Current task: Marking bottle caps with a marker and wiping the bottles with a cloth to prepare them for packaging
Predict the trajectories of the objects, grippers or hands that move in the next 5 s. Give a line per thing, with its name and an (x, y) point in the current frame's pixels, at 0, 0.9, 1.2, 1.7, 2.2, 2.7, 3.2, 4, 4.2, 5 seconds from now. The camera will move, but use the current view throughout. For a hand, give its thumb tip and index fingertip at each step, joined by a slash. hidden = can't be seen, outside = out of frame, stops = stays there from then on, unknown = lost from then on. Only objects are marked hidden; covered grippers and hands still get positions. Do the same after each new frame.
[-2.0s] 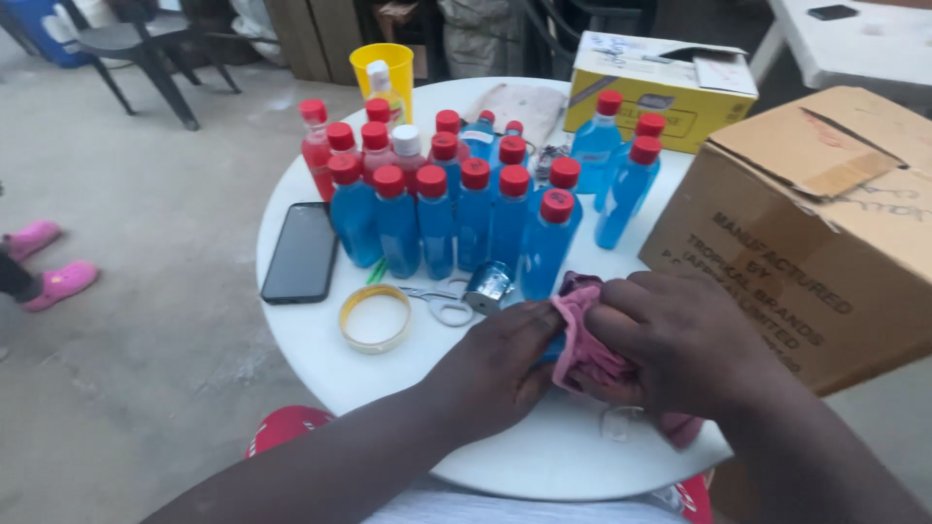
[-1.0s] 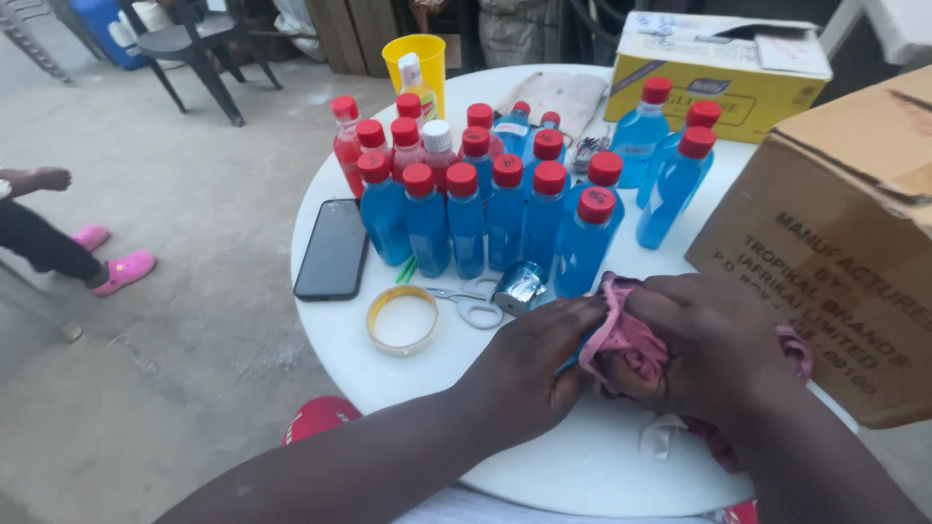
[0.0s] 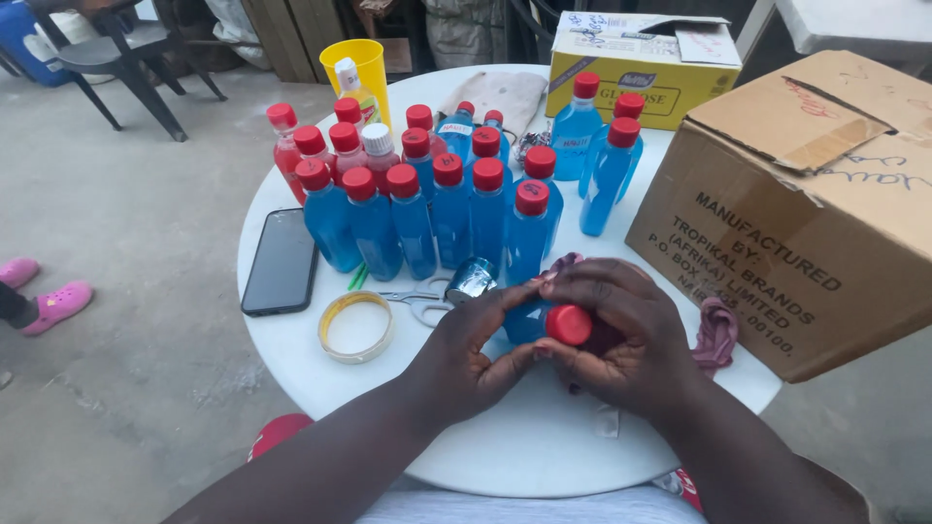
blue bottle with red cap: (539, 323) (595, 213) (585, 223) (587, 220) (587, 220) (587, 220) (594, 213) (573, 321) (571, 334) (564, 322)
pink-purple cloth: (604, 338) (604, 338) (604, 338) (604, 338) (621, 315) (551, 319) (580, 334) (539, 353) (540, 356) (526, 366)
left hand: (540, 350)/(539, 283) (518, 334)/(513, 280) (520, 333)/(517, 282) (517, 334)/(511, 286) (523, 341)/(522, 295) (535, 336)/(534, 331) (506, 322)/(509, 337) (518, 328)/(519, 284) (523, 339)/(531, 303) (509, 307)/(520, 283)
right hand: (541, 352)/(549, 291) (589, 173)/(626, 165) (575, 172)/(601, 163) (596, 227)/(642, 185) (630, 312)/(638, 287) (579, 312)/(578, 306) (584, 221)/(610, 197) (572, 342)/(578, 302) (568, 354)/(564, 303) (570, 347)/(560, 291)

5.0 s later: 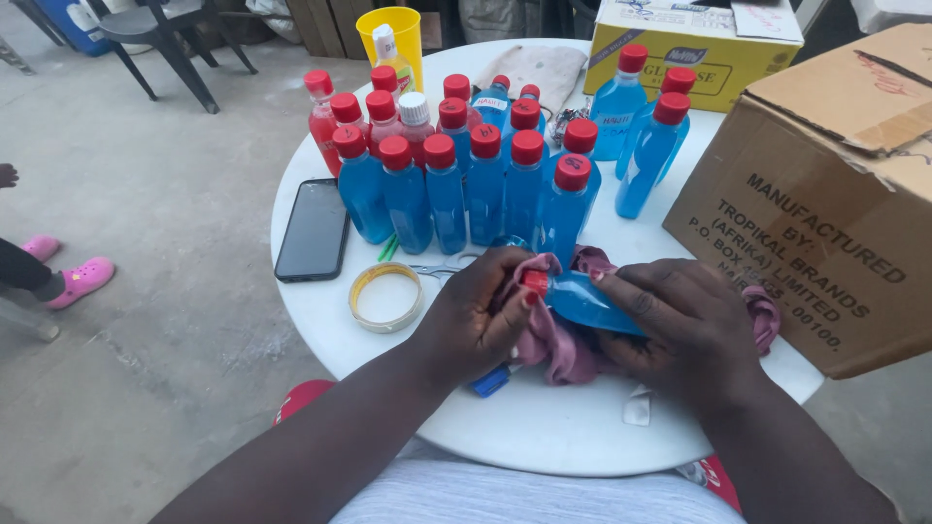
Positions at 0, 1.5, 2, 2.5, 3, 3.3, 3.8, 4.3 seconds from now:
blue bottle with red cap: (591, 301) (650, 265) (634, 200) (627, 194) stops
blue bottle with red cap: (562, 213) (562, 213) (562, 213) (562, 213) (547, 214) (568, 213) (606, 281) (591, 305)
pink-purple cloth: (553, 341) (579, 339) (584, 334) (590, 337) (554, 345) (557, 341) (529, 310) (546, 321)
left hand: (535, 283)/(547, 259) (511, 264)/(531, 261) (496, 266)/(504, 269) (535, 298)/(523, 295) (514, 295)/(522, 275) (521, 289)/(516, 277) (487, 274)/(473, 269) (533, 290)/(527, 253)
right hand: (593, 328)/(587, 270) (649, 272)/(669, 240) (635, 200)/(669, 165) (634, 224)/(675, 180) (529, 254)/(583, 194) (558, 238)/(594, 202) (594, 277)/(598, 243) (605, 274)/(566, 272)

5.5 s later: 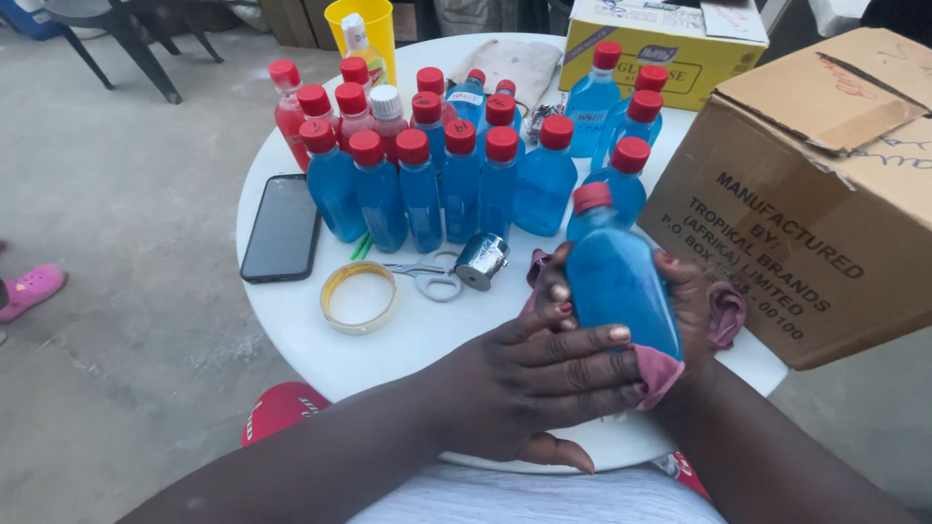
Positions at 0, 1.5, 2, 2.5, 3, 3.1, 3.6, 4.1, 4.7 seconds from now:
blue bottle with red cap: (619, 282) (597, 361) (574, 360) (576, 330) (600, 300) (607, 286) (593, 308) (642, 288) (638, 323)
pink-purple cloth: (652, 371) (579, 311) (553, 290) (571, 269) (542, 296) (536, 301) (526, 303) (573, 319) (555, 321)
left hand: (598, 467)/(638, 397) (538, 348)/(576, 329) (541, 325)/(561, 287) (548, 333)/(578, 282) (566, 369)/(566, 286) (560, 358)/(558, 266) (521, 295)/(534, 246) (569, 393)/(564, 384) (517, 379)/(513, 359)
right hand: (664, 256)/(567, 257) (594, 376)/(520, 284) (561, 344)/(532, 272) (596, 282)/(567, 240) (655, 274)/(617, 220) (603, 308)/(589, 235) (574, 329)/(572, 284) (613, 297)/(639, 245) (607, 354)/(621, 301)

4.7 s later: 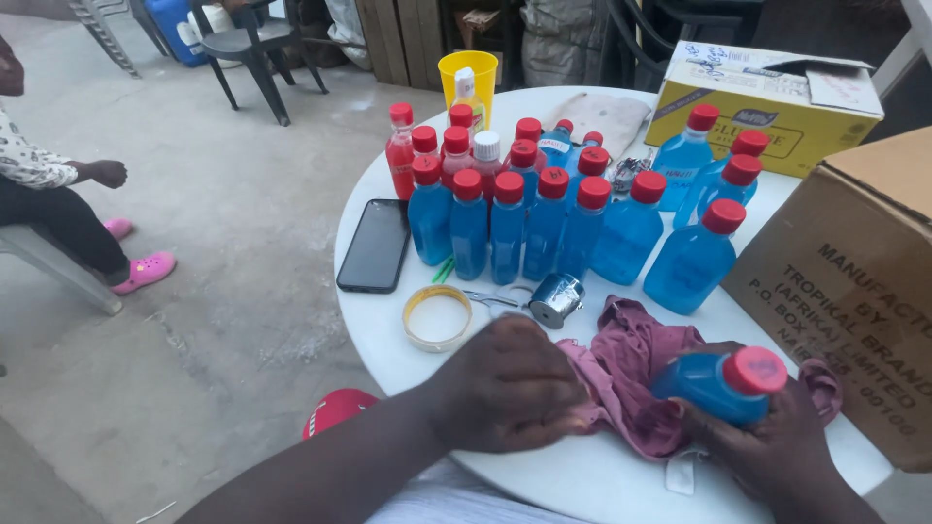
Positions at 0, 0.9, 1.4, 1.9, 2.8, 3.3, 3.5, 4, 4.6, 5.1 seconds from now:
blue bottle with red cap: (714, 387) (705, 375) (753, 360) (692, 392) (666, 406) (664, 405) stops
pink-purple cloth: (629, 371) (608, 407) stops
clear bottle with white cap and green label: (467, 98) (446, 79) (324, 44) outside (598, 325) (589, 322) (588, 324) (597, 325) (592, 331) (587, 317)
left hand: (586, 423)/(584, 402) (450, 59)/(445, 38) (413, 227)/(412, 213) outside/(586, 494) (553, 353)/(605, 302) (536, 348)/(596, 305) (535, 342)/(599, 301) (542, 359)/(614, 300) (542, 354)/(603, 304) (534, 341)/(597, 290)
right hand: (675, 414)/(694, 362) (687, 393)/(716, 338) (748, 370)/(780, 332) (708, 421)/(693, 347) (684, 421)/(671, 346) (680, 421)/(671, 351) stops

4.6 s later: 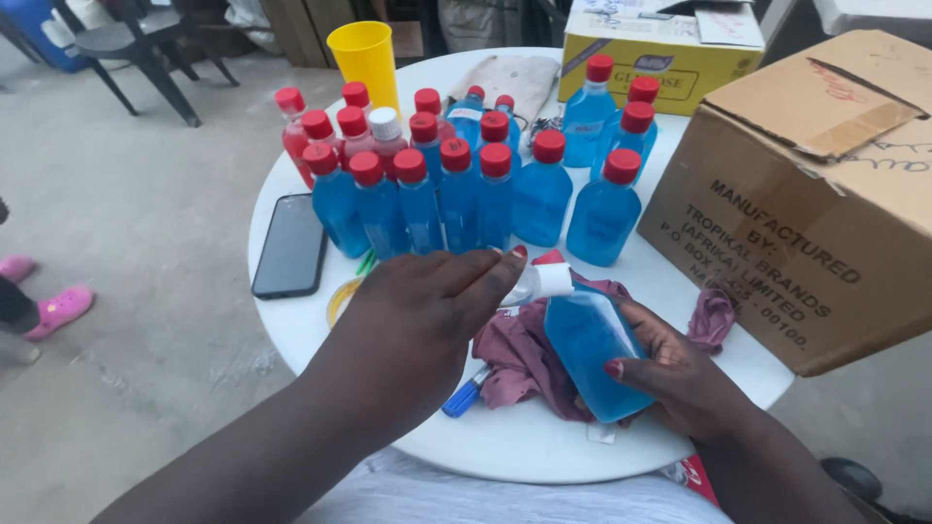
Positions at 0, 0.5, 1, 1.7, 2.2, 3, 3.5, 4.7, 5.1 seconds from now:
blue bottle with red cap: (597, 349) (597, 351) (623, 360) (641, 330) (674, 326) (669, 321) (659, 312) (662, 333) (630, 361)
pink-purple cloth: (523, 358) (523, 358) (523, 358) (523, 358) (600, 366) (587, 377) (566, 369) (565, 381) (558, 399)
clear bottle with white cap and green label: (515, 287) (508, 273) (404, 310) stops
left hand: (472, 317)/(522, 259) (461, 305)/(515, 246) (422, 338)/(386, 282) (453, 383)/(418, 355) (557, 314)/(559, 321) (598, 275)/(608, 271) (594, 289)/(582, 295) (598, 310)/(591, 307) (576, 295)/(592, 288)
right hand: (613, 356)/(596, 295) (612, 362)/(601, 300) (631, 385)/(625, 319) (644, 355)/(657, 296) (685, 339)/(699, 302) (690, 338)/(705, 304) (640, 338)/(685, 294) (683, 346)/(689, 298) (669, 354)/(628, 318)

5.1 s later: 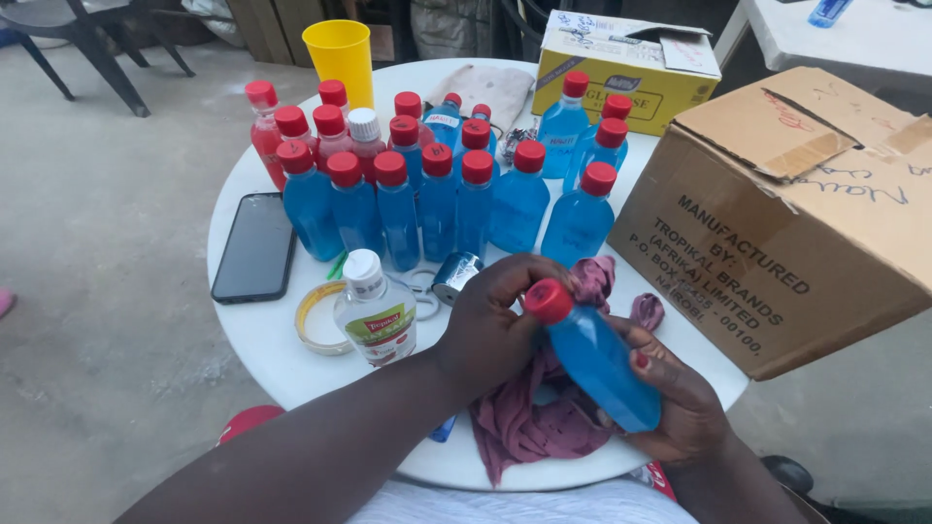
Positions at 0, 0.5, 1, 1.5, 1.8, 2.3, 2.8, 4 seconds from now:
blue bottle with red cap: (601, 364) (628, 325) (617, 317) (642, 307) (637, 298) (569, 317) (544, 291) (556, 300)
pink-purple cloth: (539, 405) (540, 388) (543, 384) (553, 403) (539, 403) (539, 403) (544, 409) (593, 346)
left hand: (552, 298)/(569, 291) (571, 311)/(572, 276) (570, 297)/(574, 282) (573, 347)/(591, 346) (574, 322)/(583, 257) (560, 314)/(569, 245) (572, 335)/(526, 223) (576, 338)/(557, 225)
right hand: (639, 357)/(598, 321) (657, 334)/(630, 303) (641, 321)/(619, 298) (654, 327)/(681, 288) (649, 327)/(683, 282) (572, 345)/(630, 342) (572, 363)/(596, 333) (583, 311)/(591, 298)

